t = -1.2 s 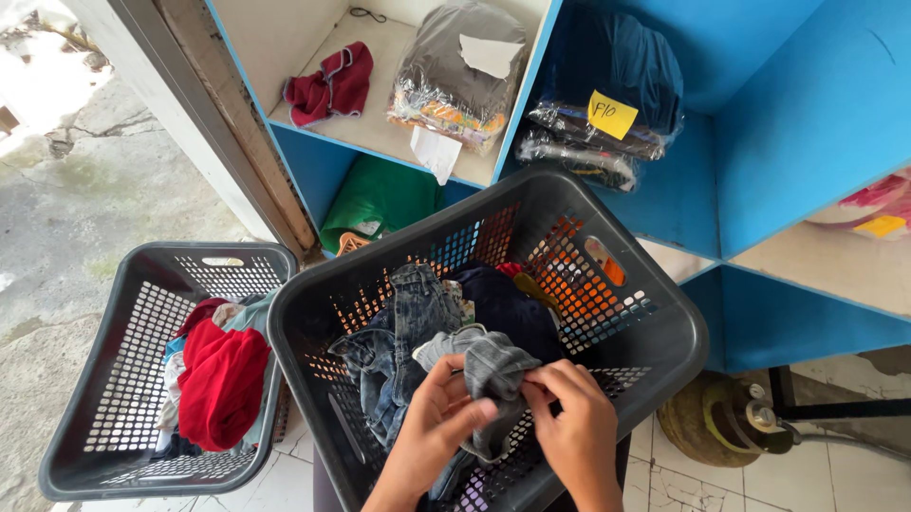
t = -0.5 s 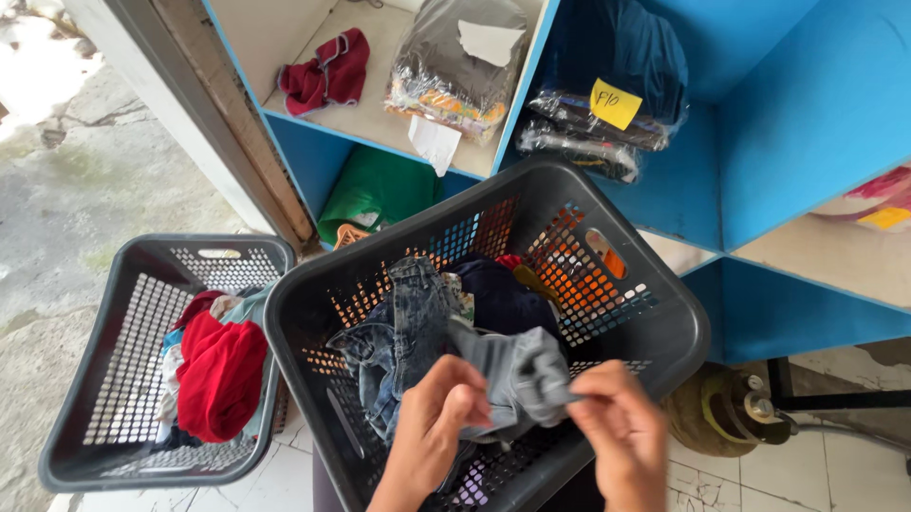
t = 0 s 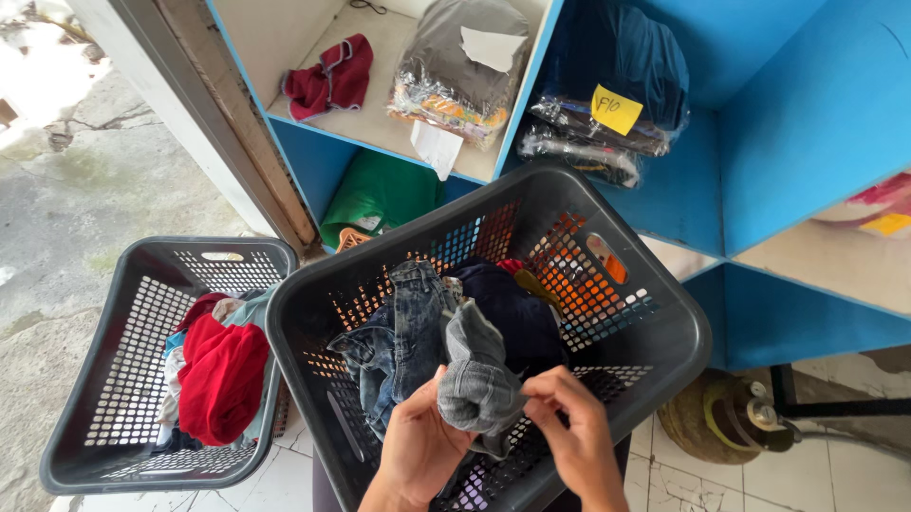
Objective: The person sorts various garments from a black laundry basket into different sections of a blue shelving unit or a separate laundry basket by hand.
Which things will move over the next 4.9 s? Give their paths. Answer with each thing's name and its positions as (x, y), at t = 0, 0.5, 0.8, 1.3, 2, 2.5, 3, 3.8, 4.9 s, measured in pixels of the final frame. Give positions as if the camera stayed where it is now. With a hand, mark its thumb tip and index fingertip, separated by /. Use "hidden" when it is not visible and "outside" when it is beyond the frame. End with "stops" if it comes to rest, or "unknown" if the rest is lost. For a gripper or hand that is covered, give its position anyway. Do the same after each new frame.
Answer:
gray striped knit garment with white trim: (478, 381) (484, 386) (510, 398) (495, 392) (597, 398) (484, 368) (510, 411) (465, 426) (521, 387)
left hand: (434, 372)/(462, 366) (488, 406)/(491, 375) (503, 413)/(500, 396) (485, 389)/(490, 373) (491, 416)/(491, 371) (448, 327)/(464, 316) (488, 416)/(453, 315) (476, 422)/(480, 380) (503, 429)/(467, 423)
right hand: (523, 396)/(523, 390) (511, 403)/(514, 393) (576, 393)/(552, 390) (521, 424)/(546, 374) outside/(863, 381) (490, 465)/(508, 373) (573, 375)/(566, 375) (490, 408)/(488, 358) (593, 394)/(565, 365)

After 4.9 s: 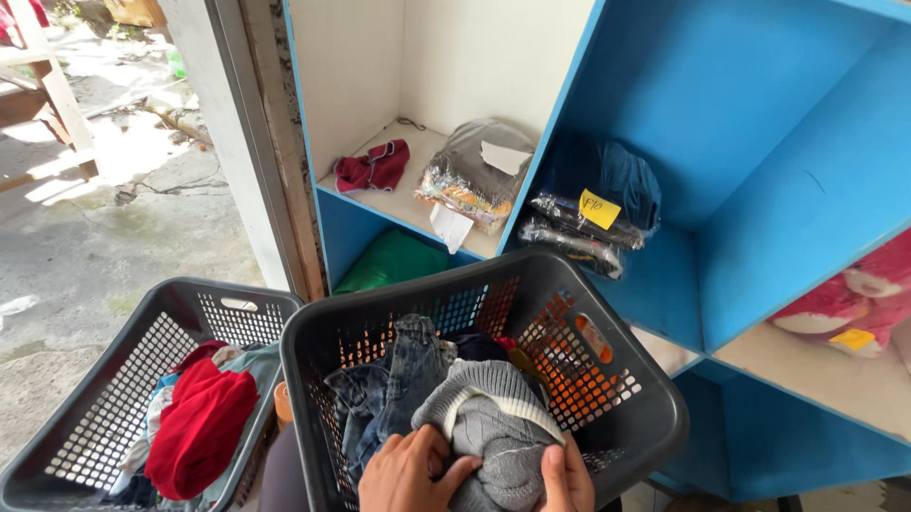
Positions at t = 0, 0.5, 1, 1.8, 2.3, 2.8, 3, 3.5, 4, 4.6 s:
gray striped knit garment with white trim: (495, 434) (533, 437) (436, 448) (522, 391) (470, 399) (440, 409) (435, 397) (449, 416) (486, 400) (449, 436)
left hand: (473, 467)/(440, 458) (449, 449)/(455, 420) (433, 414)/(448, 413) (432, 401)/(433, 346) (424, 365)/(446, 364) (421, 353)/(453, 364) (403, 330)/(434, 336) (458, 376)/(481, 366) (455, 395)/(433, 358) (430, 435)/(423, 370)
right hand: (562, 450)/(540, 425) (645, 441)/(614, 404) (464, 443)/(475, 393) (647, 344)/(637, 329) (541, 363)/(558, 345) (462, 424)/(459, 384) (459, 421)/(470, 410) (468, 422)/(474, 404) (561, 371)/(559, 369) (492, 429)/(493, 415)

